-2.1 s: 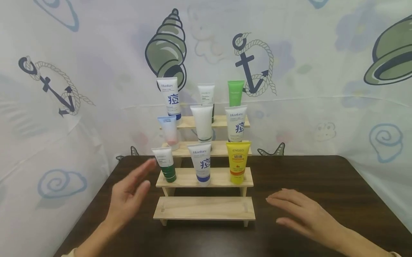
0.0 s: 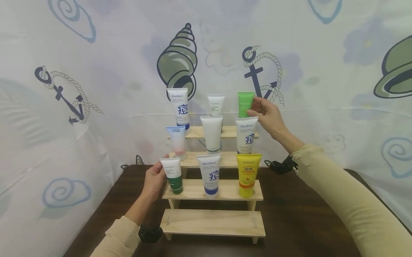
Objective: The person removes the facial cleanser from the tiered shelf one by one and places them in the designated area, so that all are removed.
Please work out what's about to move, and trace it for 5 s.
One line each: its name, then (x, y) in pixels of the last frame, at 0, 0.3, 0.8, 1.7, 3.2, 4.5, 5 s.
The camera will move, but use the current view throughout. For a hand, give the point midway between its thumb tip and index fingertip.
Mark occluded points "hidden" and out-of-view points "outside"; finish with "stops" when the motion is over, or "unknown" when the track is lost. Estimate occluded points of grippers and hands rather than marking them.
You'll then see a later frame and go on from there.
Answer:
light green cleanser tube: (245, 106) (245, 107) (249, 106) (292, 142) (282, 186) stops
right hand: (243, 105) (242, 106) (246, 104) (288, 134) (278, 176) (276, 179) (277, 179)

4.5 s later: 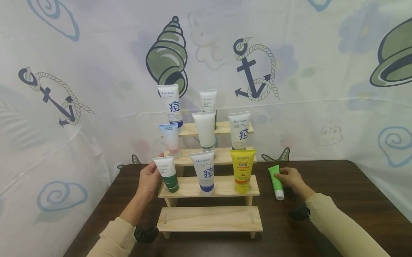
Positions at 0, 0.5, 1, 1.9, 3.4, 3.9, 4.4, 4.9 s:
right hand: (273, 173) (274, 174) (275, 174) (285, 141) (214, 91) (209, 96) stops

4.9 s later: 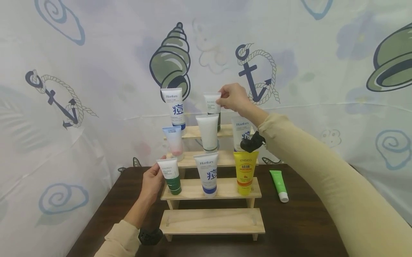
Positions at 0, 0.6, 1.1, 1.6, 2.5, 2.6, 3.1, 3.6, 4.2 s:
white and dark green cleanser tube: (213, 110) (236, 97) (278, 111) (298, 153) (297, 183) stops
right hand: (212, 100) (238, 87) (280, 98) (297, 139) (295, 169) stops

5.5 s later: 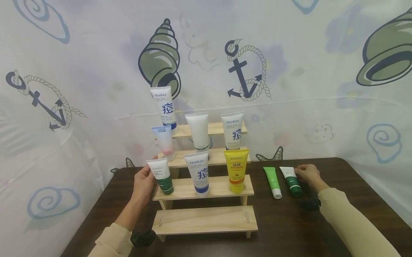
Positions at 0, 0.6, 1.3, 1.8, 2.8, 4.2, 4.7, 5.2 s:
white and blue Hankey tube: (164, 108) (164, 108) (164, 108) (164, 108) (165, 107) (166, 108) (165, 108) (170, 100)
right hand: (292, 169) (292, 148) (255, 99) (202, 91) (165, 93) (162, 99) (162, 99) (167, 90)

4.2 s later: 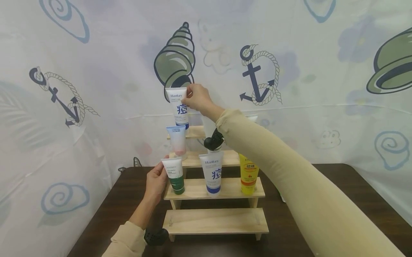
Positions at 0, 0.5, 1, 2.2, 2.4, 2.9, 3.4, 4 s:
white and blue Hankey tube: (179, 109) (179, 109) (184, 101) (283, 96) (298, 109) (321, 147) (323, 172) (322, 181)
right hand: (178, 99) (178, 100) (184, 91) (285, 87) (300, 102) (321, 135) (321, 158) (318, 168)

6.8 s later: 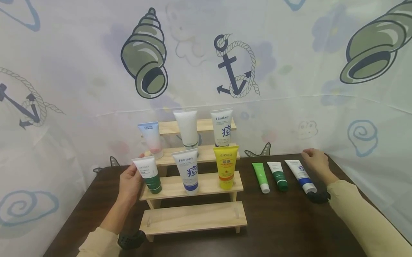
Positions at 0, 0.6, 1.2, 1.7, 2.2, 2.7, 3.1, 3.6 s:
white and blue Hankey tube: (222, 128) (222, 128) (222, 128) (222, 128) (223, 129) (222, 129) (223, 129) (233, 126)
right hand: (297, 153) (267, 130) (243, 119) (229, 118) (223, 120) (221, 123) (221, 124) (233, 118)

